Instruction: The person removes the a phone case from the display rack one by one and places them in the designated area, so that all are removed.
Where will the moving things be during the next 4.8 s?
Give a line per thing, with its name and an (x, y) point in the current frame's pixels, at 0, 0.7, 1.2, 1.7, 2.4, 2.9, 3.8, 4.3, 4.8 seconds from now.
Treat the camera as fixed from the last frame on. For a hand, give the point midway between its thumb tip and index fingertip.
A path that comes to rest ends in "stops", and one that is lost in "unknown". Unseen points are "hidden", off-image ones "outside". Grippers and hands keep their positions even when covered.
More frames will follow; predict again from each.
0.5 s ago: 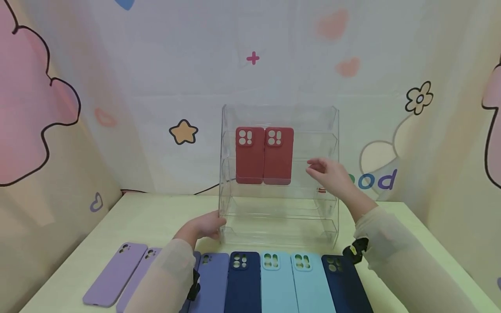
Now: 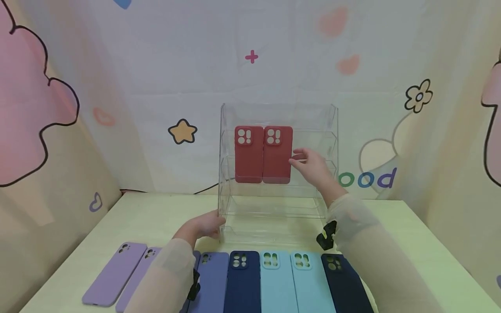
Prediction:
red phone case: (277, 155) (285, 149) (295, 153) (308, 168) (326, 198) (337, 207) (369, 232) (376, 250) (387, 274)
right hand: (291, 156) (295, 152) (307, 157) (320, 170) (336, 197) (347, 206) (376, 228) (385, 245) (394, 263)

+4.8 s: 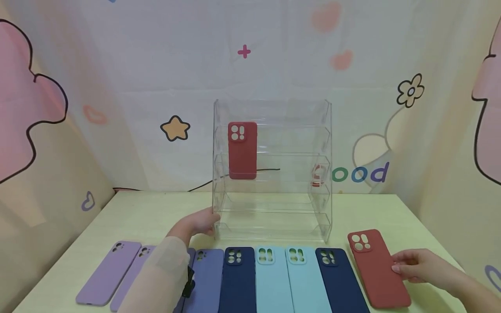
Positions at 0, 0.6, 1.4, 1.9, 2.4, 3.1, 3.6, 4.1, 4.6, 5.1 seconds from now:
red phone case: (378, 268) (377, 280) (366, 278) stops
red phone case: (243, 150) (243, 150) (243, 150) (243, 150) (243, 150) (243, 150) (240, 152) (250, 149) (270, 167) (299, 184)
right hand: (386, 256) (382, 269) (342, 232) (311, 206) (288, 181) (261, 155) (254, 155) (263, 153) (282, 170) (310, 183)

